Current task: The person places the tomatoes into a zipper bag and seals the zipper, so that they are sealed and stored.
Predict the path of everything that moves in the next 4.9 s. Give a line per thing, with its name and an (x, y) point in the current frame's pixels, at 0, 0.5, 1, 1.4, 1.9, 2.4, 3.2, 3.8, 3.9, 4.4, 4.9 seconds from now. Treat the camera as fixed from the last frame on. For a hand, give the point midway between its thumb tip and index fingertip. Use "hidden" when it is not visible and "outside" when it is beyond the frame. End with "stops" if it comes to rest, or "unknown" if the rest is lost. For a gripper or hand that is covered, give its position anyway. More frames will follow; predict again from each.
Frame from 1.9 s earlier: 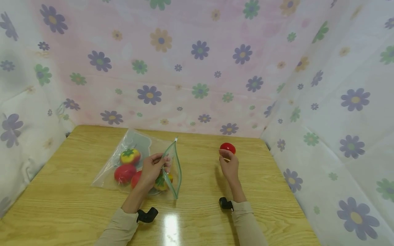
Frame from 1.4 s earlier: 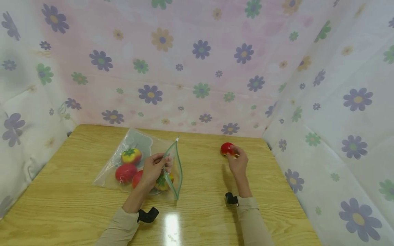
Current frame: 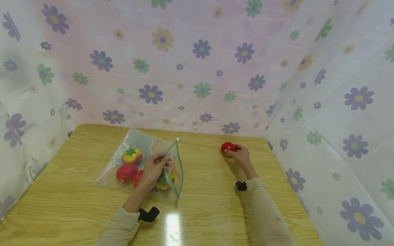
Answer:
red tomato: (228, 149) (228, 149) (229, 150) (228, 149) (227, 149) (220, 151) (204, 158) (189, 173) (187, 174) (182, 180) (178, 179)
right hand: (234, 148) (233, 148) (233, 149) (234, 149) (233, 149) (226, 151) (209, 158) (194, 172) (192, 174) (187, 180) (183, 179)

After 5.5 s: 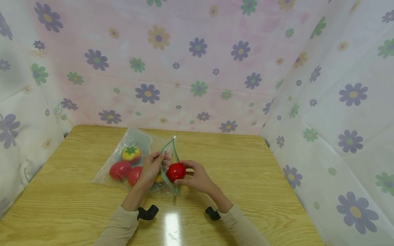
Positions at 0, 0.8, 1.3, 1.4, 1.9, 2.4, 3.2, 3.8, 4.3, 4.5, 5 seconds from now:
red tomato: (176, 173) (174, 175) (172, 173) (172, 173) (170, 176) (169, 172) (167, 172) (165, 171) (160, 177) stops
right hand: (180, 172) (178, 176) (175, 173) (175, 173) (174, 175) (174, 172) (173, 172) (171, 169) (171, 169) (174, 167) (184, 160)

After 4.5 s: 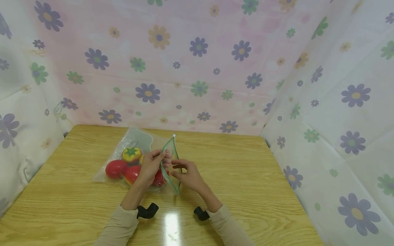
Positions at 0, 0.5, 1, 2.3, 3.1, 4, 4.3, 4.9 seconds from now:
clear zipper bag with tomatoes: (140, 163) (142, 163) (147, 167) (151, 169) (170, 161) (176, 152) (174, 149) (177, 149)
left hand: (171, 153) (173, 155) (178, 160) (172, 162) (165, 176) (150, 159) (140, 145) (147, 147)
right hand: (174, 167) (184, 160) (192, 151) (193, 148) (204, 134) (212, 134) (214, 132) (218, 125)

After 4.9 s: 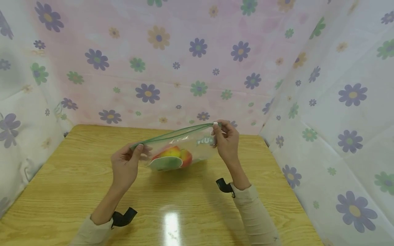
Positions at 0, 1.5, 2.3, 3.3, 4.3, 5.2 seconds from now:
clear zipper bag with tomatoes: (177, 148) (174, 164) stops
left hand: (147, 146) (138, 125) (136, 127) (133, 126) (134, 125) (151, 109)

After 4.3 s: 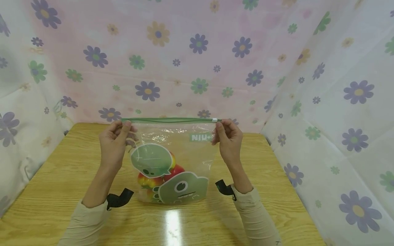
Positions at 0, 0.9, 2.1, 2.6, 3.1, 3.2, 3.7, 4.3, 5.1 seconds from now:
left hand: (133, 124) (149, 107) (203, 124) (208, 126) (209, 128) (208, 127) (203, 127) (194, 127) (178, 128)
right hand: (220, 125) (219, 124) (214, 127) (212, 128) stops

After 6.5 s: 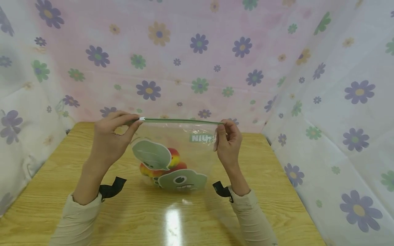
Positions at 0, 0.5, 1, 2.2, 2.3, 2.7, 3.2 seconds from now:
clear zipper bag with tomatoes: (174, 159) (172, 159) (171, 159) (176, 166) (178, 166) (178, 164) (179, 162)
left hand: (144, 121) (138, 119) (129, 116) (138, 120) (139, 121) (145, 126) (145, 123)

